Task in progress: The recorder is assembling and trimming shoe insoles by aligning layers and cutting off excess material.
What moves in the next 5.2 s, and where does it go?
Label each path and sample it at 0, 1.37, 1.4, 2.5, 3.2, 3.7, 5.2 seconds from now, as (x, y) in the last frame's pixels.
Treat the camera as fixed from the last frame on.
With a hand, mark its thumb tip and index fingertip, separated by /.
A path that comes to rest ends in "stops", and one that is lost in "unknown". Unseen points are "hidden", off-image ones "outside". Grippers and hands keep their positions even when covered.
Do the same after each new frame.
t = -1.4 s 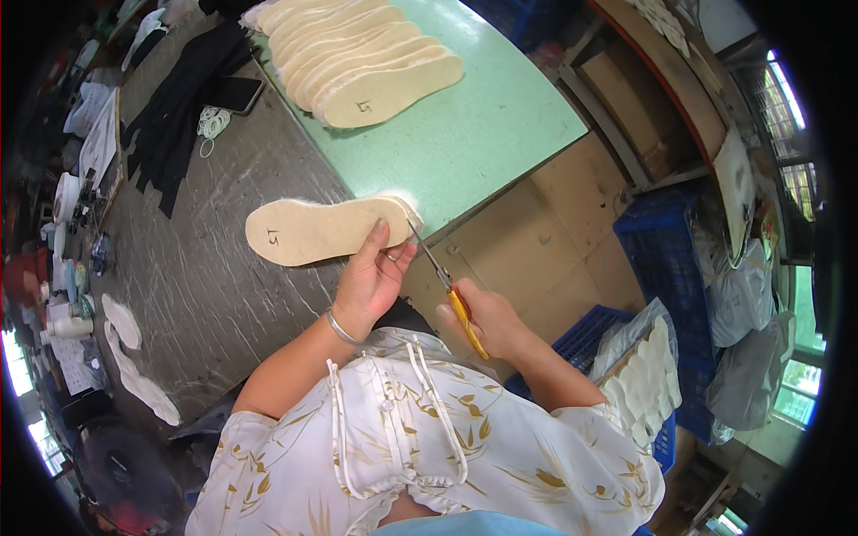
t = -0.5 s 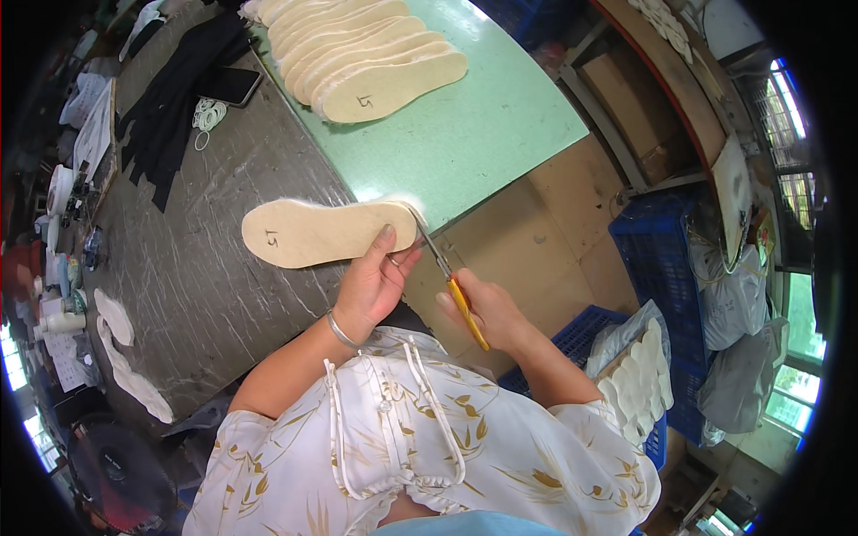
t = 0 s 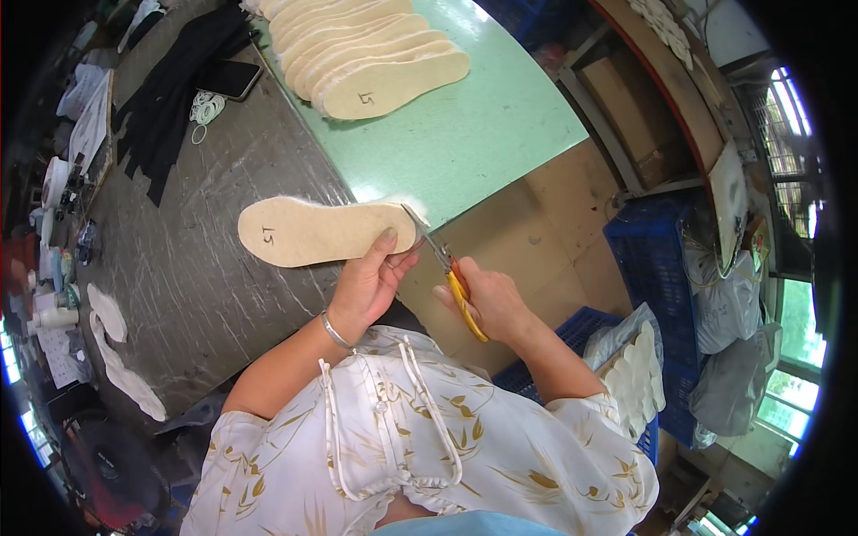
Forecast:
yellow and orange handled scissors: (449, 268) (442, 280) (442, 280) (484, 283) (444, 277) (463, 263) (485, 260)
white fleece tuft: hidden (415, 240) (415, 240) (479, 246) (444, 238) (465, 228) (476, 198)
left hand: (388, 233)/(399, 221) (381, 258)/(390, 244) (380, 259)/(390, 244) (377, 254)/(391, 239) (365, 227)/(382, 216) (388, 241)/(396, 220) (471, 196)/(462, 192)
right hand: (440, 293)/(462, 279) (434, 306)/(455, 292) (435, 307)/(456, 292) (481, 295)/(480, 315) (424, 308)/(442, 286) (440, 295)/(460, 273) (478, 291)/(505, 257)

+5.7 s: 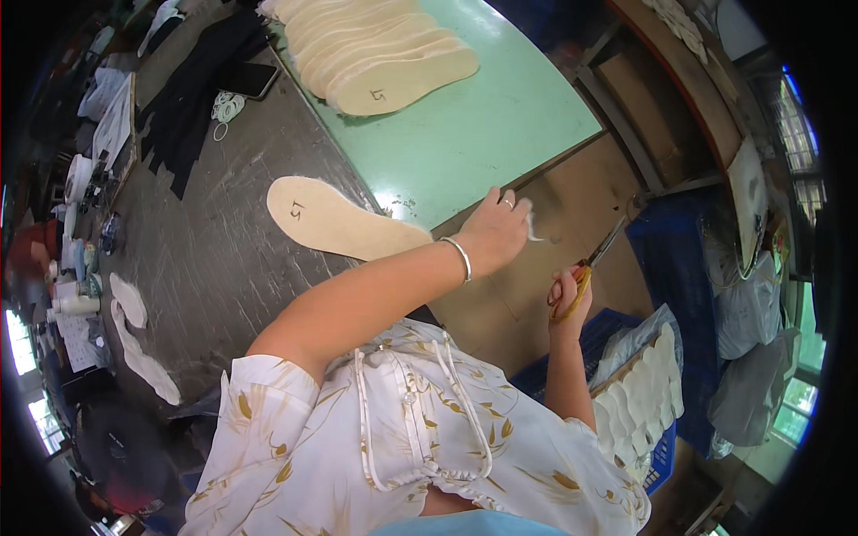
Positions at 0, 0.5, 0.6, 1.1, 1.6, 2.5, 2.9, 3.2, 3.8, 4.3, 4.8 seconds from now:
beige fleece-lined insole: (346, 228) (346, 228) (344, 229) (321, 220) (324, 188) (329, 195) (315, 193) (328, 208) (321, 220) (313, 221) (315, 223)
yellow and orange handled scissors: (587, 265) (495, 218) (440, 205) (384, 240) (456, 227) (458, 219) (465, 183) (462, 221) (416, 244) (408, 248) (404, 248)
left hand: (512, 231)/(515, 221) (426, 254)/(431, 235) (333, 242)/(326, 225) (315, 236)/(330, 217) (329, 203)/(325, 167) (338, 213)/(338, 180) (316, 210)/(323, 175) (304, 203)/(323, 180) (310, 213)/(320, 186) (298, 221)/(305, 197) (306, 225)/(307, 197)
right hand: (566, 270)/(568, 273) (466, 239)/(475, 231) (416, 234)/(430, 219) (403, 253)/(395, 232) (449, 263)/(477, 225) (437, 244)/(450, 244) (430, 211)/(446, 200) (458, 256)/(470, 227) (427, 281)/(436, 253) (443, 285)/(432, 253) (426, 284)/(432, 258)

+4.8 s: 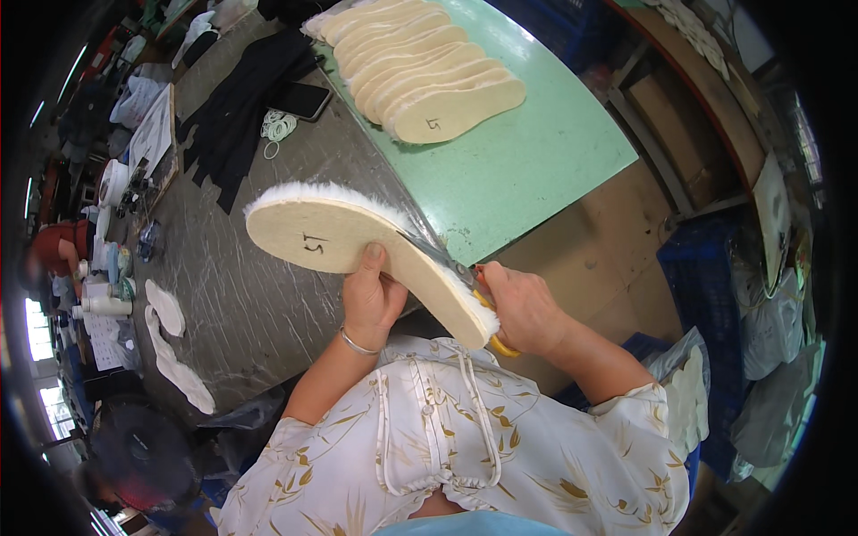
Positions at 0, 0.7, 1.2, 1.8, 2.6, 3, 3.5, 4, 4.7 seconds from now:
beige fleece-lined insole: (381, 247) (402, 248) (408, 252) (415, 253) (425, 253) (432, 259) (417, 242) (396, 216) (486, 147)
yellow and orange handled scissors: (464, 275) (469, 269) (466, 259) (468, 254) (572, 292) (510, 192) (622, 266) (549, 211) (576, 106)
left hand: (374, 248)/(373, 221) (392, 251)/(399, 225) (397, 251)/(410, 232) (407, 255)/(423, 234) (406, 241)/(424, 225) (422, 251)/(436, 230) (402, 231)/(416, 212) (399, 226)/(406, 203) (431, 157)/(426, 144)
right hand: (484, 309)/(490, 285) (479, 302)/(493, 276) (475, 290)/(490, 265) (470, 286)/(491, 258) (556, 300)/(560, 307) (471, 229)/(482, 211) (619, 278)/(625, 272) (531, 235)/(544, 231) (572, 127)/(575, 110)

